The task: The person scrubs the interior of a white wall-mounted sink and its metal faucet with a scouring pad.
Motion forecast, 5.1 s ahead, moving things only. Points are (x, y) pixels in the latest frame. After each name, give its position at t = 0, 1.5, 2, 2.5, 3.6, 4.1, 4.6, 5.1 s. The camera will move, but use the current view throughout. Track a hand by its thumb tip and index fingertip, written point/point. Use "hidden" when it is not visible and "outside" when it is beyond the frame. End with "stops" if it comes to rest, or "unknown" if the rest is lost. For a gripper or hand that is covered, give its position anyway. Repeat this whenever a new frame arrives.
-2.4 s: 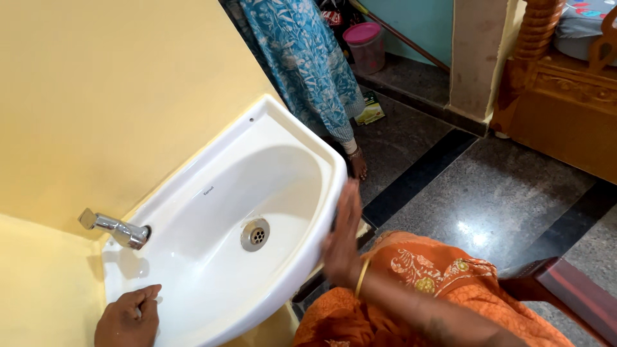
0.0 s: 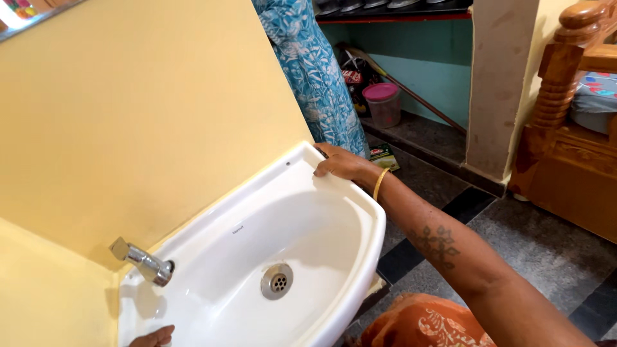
steel wool scouring pad: (321, 152) (332, 163) (373, 191) (356, 278) hidden outside (164, 343) (164, 319)
right hand: (318, 174)/(311, 151) (343, 172)/(321, 163) (381, 210)/(363, 205) (338, 299)/(338, 290) outside outside (168, 295)/(164, 283) outside/(161, 335)

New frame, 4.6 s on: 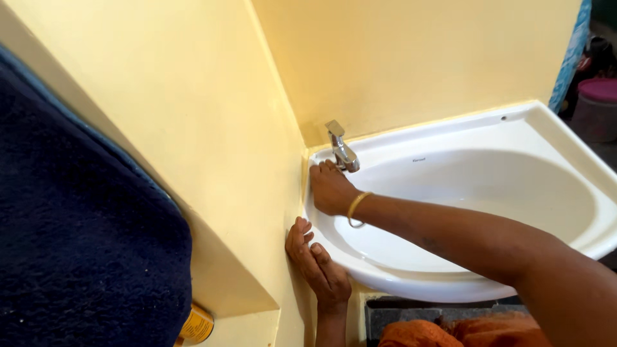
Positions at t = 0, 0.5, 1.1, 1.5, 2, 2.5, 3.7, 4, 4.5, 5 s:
steel wool scouring pad: (314, 222) (311, 207) (328, 231) (341, 251) hidden hidden hidden (354, 144) (361, 141) (394, 148)
left hand: (314, 247)/(302, 220) (297, 261)/(287, 226) (323, 258)/(326, 234) (325, 260)/(328, 242) (325, 262)/(330, 246) (319, 265)/(323, 251) (337, 258)/(341, 243) stops
right hand: (318, 191)/(318, 182) (309, 236)/(304, 217) (481, 270)/(469, 262) (341, 252)/(320, 232) (343, 209)/(318, 188) (360, 200)/(337, 182) (333, 172)/(341, 159) (351, 157)/(344, 150) (355, 156)/(351, 142) (355, 178)/(359, 159)

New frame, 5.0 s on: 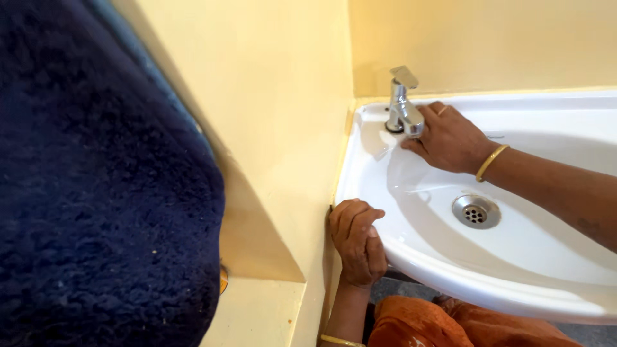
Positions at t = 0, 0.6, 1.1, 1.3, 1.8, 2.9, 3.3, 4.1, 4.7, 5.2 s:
steel wool scouring pad: (464, 123) (518, 147) (431, 165) (445, 183) (456, 177) (426, 141) (465, 175) (515, 156) (481, 150) (437, 147)
left hand: (370, 228)/(380, 215) (360, 228)/(369, 214) (354, 230)/(362, 220) (353, 233)/(360, 221) (367, 217)/(370, 211) (419, 165)/(421, 153) (458, 191)/(450, 182) (500, 179)/(505, 147) (478, 163)/(476, 156) (429, 160)/(431, 154)
right hand: (407, 147)/(417, 126) (516, 161)/(516, 143) (438, 165)/(423, 133) (447, 184)/(431, 188) (441, 159)/(430, 160) (502, 124)/(492, 122) (510, 122)/(506, 123) (513, 122)/(496, 120) (507, 111)/(496, 110) (511, 98)/(507, 104)

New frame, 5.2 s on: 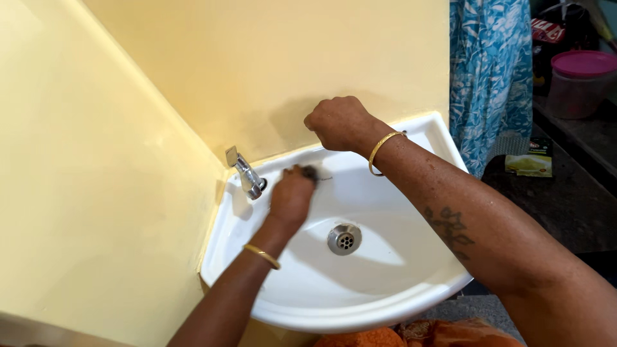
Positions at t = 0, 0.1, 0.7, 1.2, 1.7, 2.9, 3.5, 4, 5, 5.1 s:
steel wool scouring pad: (308, 175) (290, 180) (313, 176) (336, 172) (410, 217) hidden hidden (421, 240) (427, 259) (429, 251)
left hand: (305, 189)/(306, 183) (289, 193)/(289, 189) (417, 192)/(419, 185) (343, 197)/(337, 163) (409, 240)/(399, 212) (391, 223)/(394, 223) (285, 226)/(290, 224) (409, 240)/(415, 237) (414, 260)/(425, 246) (418, 250)/(426, 239)
right hand: (331, 128)/(330, 133) (329, 130)/(326, 135) (327, 126)/(322, 130) (333, 124)/(330, 129) (335, 122)/(331, 128) (334, 137)/(333, 142) (333, 137)/(332, 141) (333, 137)/(333, 142) (329, 140)/(327, 143) (328, 141)/(326, 143)

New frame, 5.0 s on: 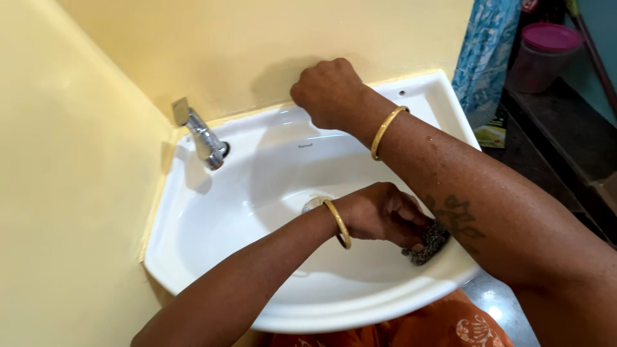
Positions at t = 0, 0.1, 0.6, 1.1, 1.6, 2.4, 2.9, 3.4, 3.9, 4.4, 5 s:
steel wool scouring pad: (428, 243) (432, 234) (361, 250) (383, 217) (403, 187) (405, 207) (417, 220) (380, 164) (429, 232) (413, 242) (393, 253)
left hand: (415, 243)/(424, 229) (420, 233)/(428, 221) (358, 242)/(353, 232) (369, 207)/(370, 202) (377, 196)/(379, 191) (390, 210)/(393, 203) (407, 223)/(404, 211) (364, 186)/(368, 182) (412, 230)/(410, 223) (352, 183)/(356, 183) (386, 257)/(380, 249)

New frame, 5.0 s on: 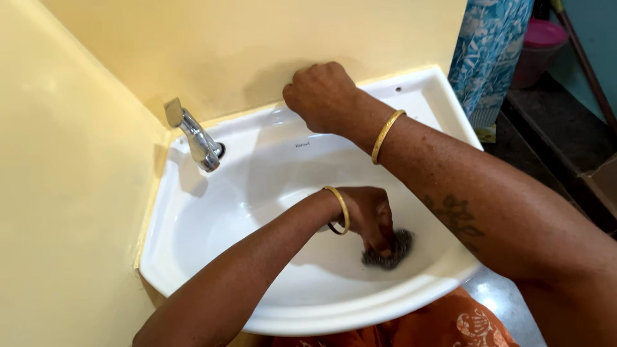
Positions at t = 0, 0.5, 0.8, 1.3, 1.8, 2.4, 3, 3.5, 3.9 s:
steel wool scouring pad: (389, 249) (303, 202) (395, 195) (280, 207) (406, 207) (229, 225) (388, 187) (252, 203) hidden
left hand: (381, 253)/(376, 245) (335, 209)/(340, 192) (369, 205)/(377, 200) (308, 212)/(306, 203) (392, 209)/(398, 199) (254, 227)/(247, 219) (369, 198)/(370, 192) (281, 199)/(275, 191) (288, 201)/(289, 204)

